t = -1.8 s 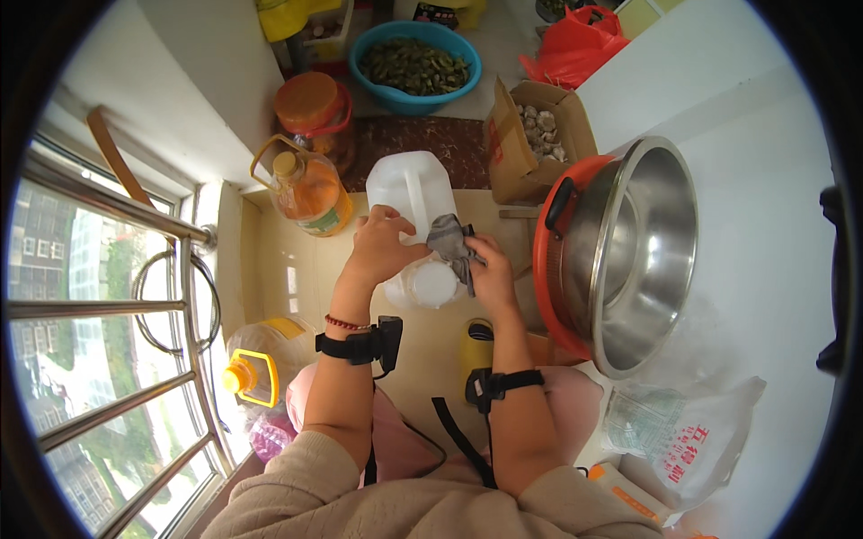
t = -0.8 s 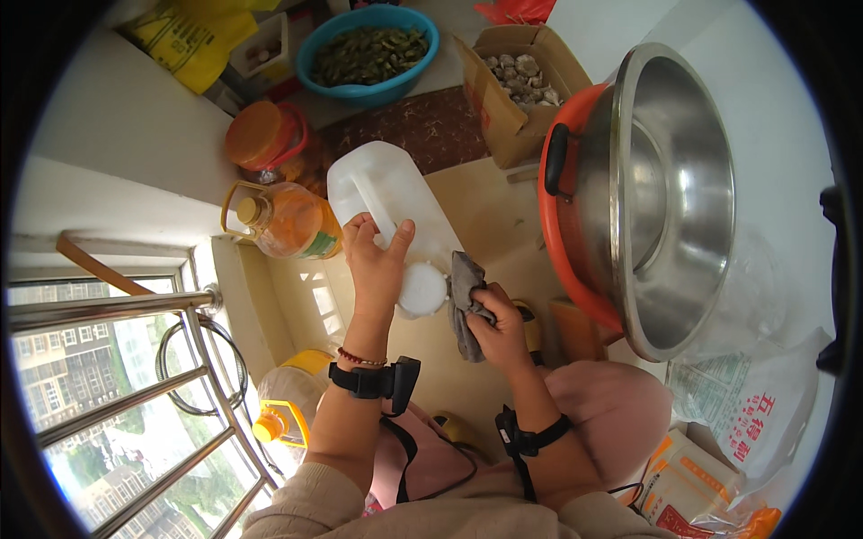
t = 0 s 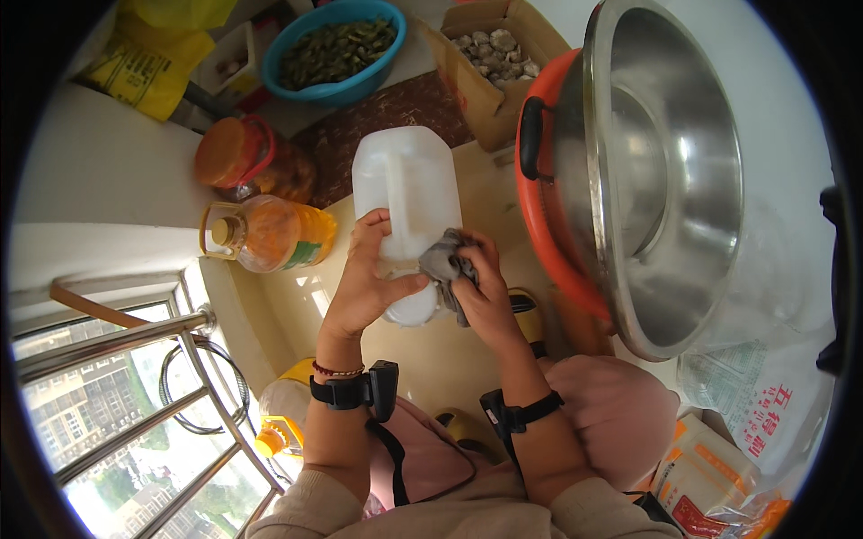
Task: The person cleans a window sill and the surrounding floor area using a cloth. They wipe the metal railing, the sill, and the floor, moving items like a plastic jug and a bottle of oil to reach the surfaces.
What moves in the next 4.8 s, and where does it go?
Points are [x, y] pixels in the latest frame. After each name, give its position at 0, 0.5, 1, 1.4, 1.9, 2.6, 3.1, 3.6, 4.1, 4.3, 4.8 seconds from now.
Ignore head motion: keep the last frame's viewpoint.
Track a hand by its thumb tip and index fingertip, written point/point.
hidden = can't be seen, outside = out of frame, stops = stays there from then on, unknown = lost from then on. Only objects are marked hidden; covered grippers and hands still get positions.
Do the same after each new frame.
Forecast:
white plastic jug: [407, 216] [349, 229] [357, 233] [352, 234] [356, 228] [362, 220] [360, 216] [359, 213] [359, 211] [343, 213] [343, 213]
grey cloth: [448, 265] [416, 248] [430, 234] [372, 217] [451, 244] [437, 275] [454, 252] [466, 208] [418, 282] [363, 245] [398, 239]
left hand: [424, 278]/[407, 226] [388, 269]/[359, 239] [385, 272]/[357, 240] [379, 272]/[349, 236] [383, 253]/[357, 227] [392, 241]/[362, 218] [398, 233]/[362, 213] [374, 228]/[366, 217] [357, 232]/[349, 217] [316, 281]/[326, 223] [400, 268]/[379, 245]
right hand: [457, 280]/[453, 258] [421, 255]/[409, 234] [420, 227]/[414, 240] [399, 227]/[385, 211] [441, 271]/[444, 242] [425, 309]/[443, 270] [474, 231]/[458, 218] [458, 225]/[470, 203] [418, 285]/[422, 268] [394, 240]/[384, 215] [414, 206]/[393, 192]

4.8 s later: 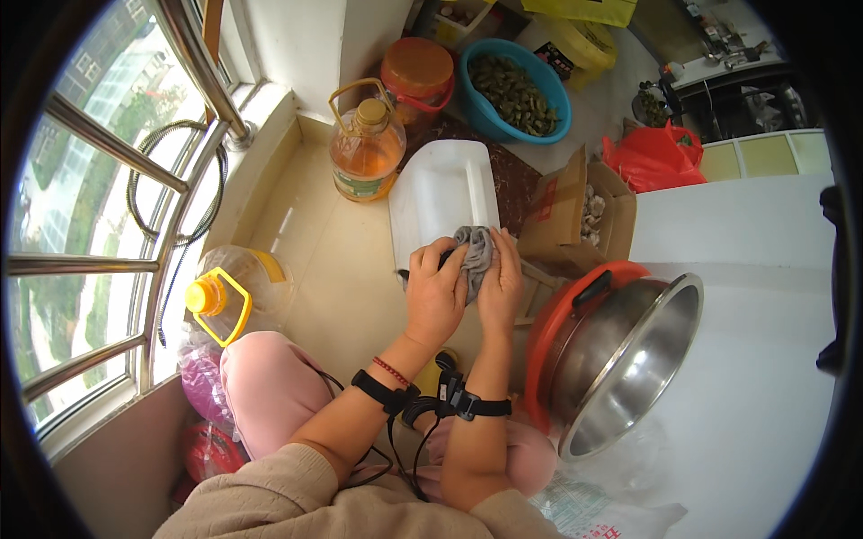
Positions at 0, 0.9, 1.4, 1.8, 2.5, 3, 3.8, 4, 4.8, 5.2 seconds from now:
white plastic jug: [442, 209] [438, 212] [437, 214] [460, 228] [480, 241] [486, 240] [495, 229] [501, 195] [475, 177] [475, 177]
grey cloth: [471, 259] [453, 270] [443, 248] [431, 293] [438, 287] [408, 197] [470, 298] [514, 274] [350, 129] [281, 109]
left hand: [456, 276]/[462, 251] [446, 288]/[450, 270] [443, 279]/[438, 255] [424, 298]/[419, 287] [434, 272]/[430, 267] [458, 162]/[455, 167] [446, 275]/[469, 271] [479, 242]/[504, 242] [351, 130]/[341, 117] [266, 130]/[274, 101]
right hand: [496, 251]/[492, 230] [496, 247]/[493, 230] [471, 217]/[491, 199] [497, 224]/[510, 222] [517, 234]/[530, 237] [515, 238]/[528, 238] [535, 224]/[542, 223] [542, 189]/[549, 187] [360, 154]/[358, 140] [280, 102]/[300, 87]

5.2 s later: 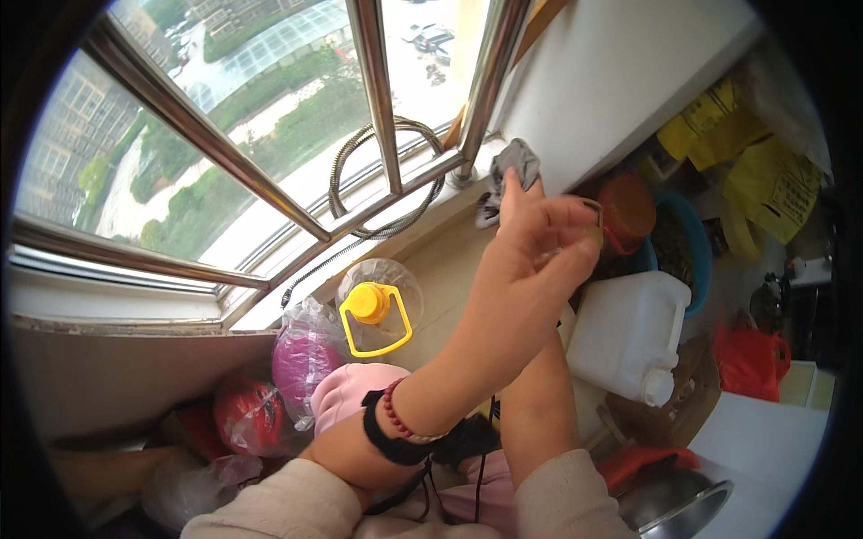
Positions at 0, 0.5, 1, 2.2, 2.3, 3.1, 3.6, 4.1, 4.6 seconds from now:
grey cloth: [510, 175] [487, 157] [459, 246] [361, 246] [358, 249] [373, 226] [428, 210] [370, 239] [348, 254]
coiled metal drain snake: [387, 177] [387, 177] [387, 177] [372, 118] [372, 118] [375, 137] [377, 137] [380, 135] [388, 147]
left hand: [588, 257]/[587, 222] [339, 245]/[356, 225] [327, 212]/[329, 182] [330, 124]/[321, 115] [332, 125]/[322, 116] [324, 142]/[327, 131] [332, 136]/[335, 128] stops
right hand: [515, 171]/[532, 165] [479, 172]/[470, 148] [454, 243]/[456, 238] [376, 247]/[363, 240] [372, 250]/[356, 244] [388, 207]/[377, 198] [442, 206]/[438, 197] [372, 238]/[361, 227] [362, 255]/[343, 238]

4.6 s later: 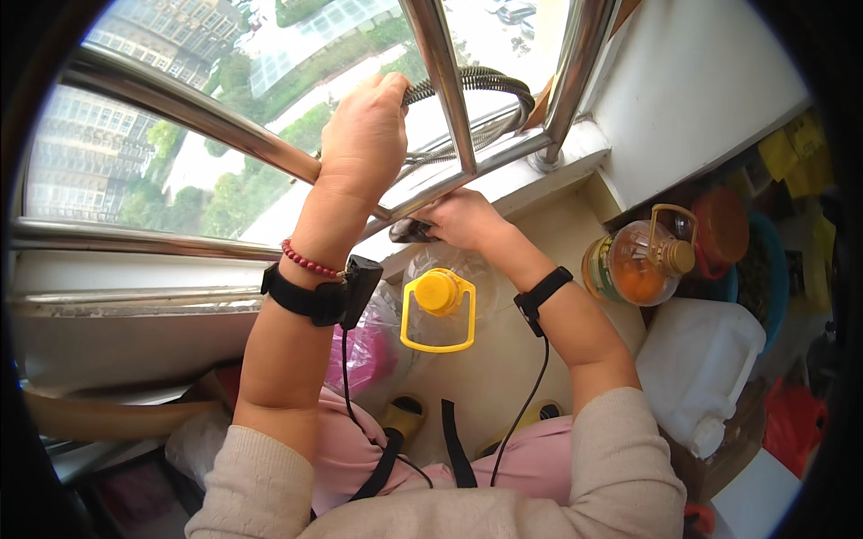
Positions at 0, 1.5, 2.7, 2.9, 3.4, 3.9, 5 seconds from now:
grey cloth: [413, 230] [543, 277] [476, 246] [401, 259] [346, 281] [341, 289] [444, 269]
coiled metal drain snake: [461, 117] [464, 112] [435, 139] stops
empty clear bottle with yellow cap and handle: [445, 292] [445, 292] [457, 348] [459, 357] [473, 375] [475, 371] [465, 374]
left hand: [400, 103]/[401, 95] [425, 109]/[418, 79] [481, 387]/[481, 375] [493, 393]/[495, 381] [514, 424]/[506, 412] [514, 420]/[510, 407] [495, 425]/[501, 412]
right hand: [428, 233]/[409, 213] [547, 261]/[546, 251] [510, 250]/[499, 231] [426, 262]/[412, 237] [375, 272]/[343, 269] [357, 278]/[329, 275] [454, 260]/[476, 252]

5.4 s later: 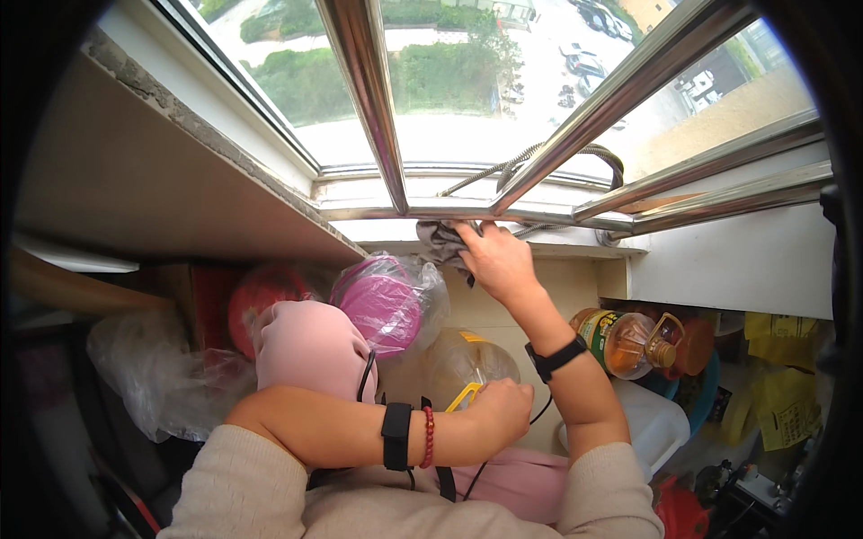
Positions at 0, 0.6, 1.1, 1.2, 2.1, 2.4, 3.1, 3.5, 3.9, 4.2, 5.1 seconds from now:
grey cloth: [446, 244] [461, 258] [484, 280] [461, 271] [473, 285] [448, 234] [519, 272] [467, 284] [425, 266] [433, 267] [485, 251]
empty clear bottle with yellow cap and handle: [471, 371] [472, 371] [467, 369] [466, 370] [466, 370] [465, 371] [463, 373] [453, 378] [423, 386] stops
left hand: [494, 424]/[498, 415] [485, 423]/[495, 413] [477, 424]/[490, 410] [476, 425]/[490, 410] [471, 428]/[484, 410] [474, 428]/[489, 411] [469, 427]/[483, 412] [463, 431]/[470, 421] [443, 435]/[448, 425] [445, 430]/[455, 418] [448, 425]/[461, 417]
right hand: [468, 249]/[464, 224] [480, 259]/[478, 251] [487, 279]/[489, 268] [468, 265]/[463, 255] [483, 278]/[477, 262] [449, 251]/[459, 225] [515, 271]/[510, 257] [480, 295]/[473, 270] [426, 294]/[415, 271] [443, 284]/[437, 265] [487, 262]/[479, 253]

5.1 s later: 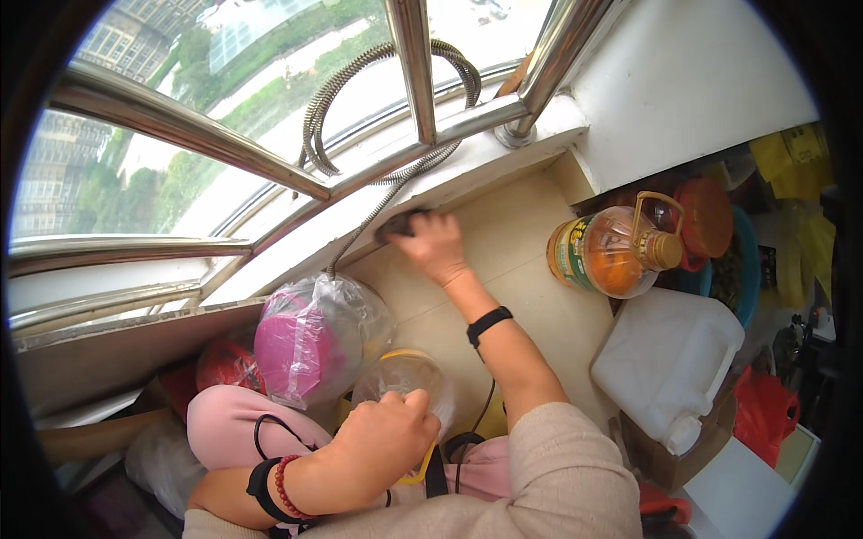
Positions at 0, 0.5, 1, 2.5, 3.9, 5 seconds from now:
grey cloth: [401, 225] [518, 184] [553, 161] [454, 196] [523, 233] [505, 275]
empty clear bottle with yellow cap and handle: [403, 391] [409, 398] [413, 398] [420, 402] [414, 390] [417, 381]
right hand: [410, 235]/[394, 231] [523, 179]/[536, 174] [542, 170]/[560, 160] [453, 217]/[451, 205] [551, 226]/[546, 212] [507, 268]/[515, 245]

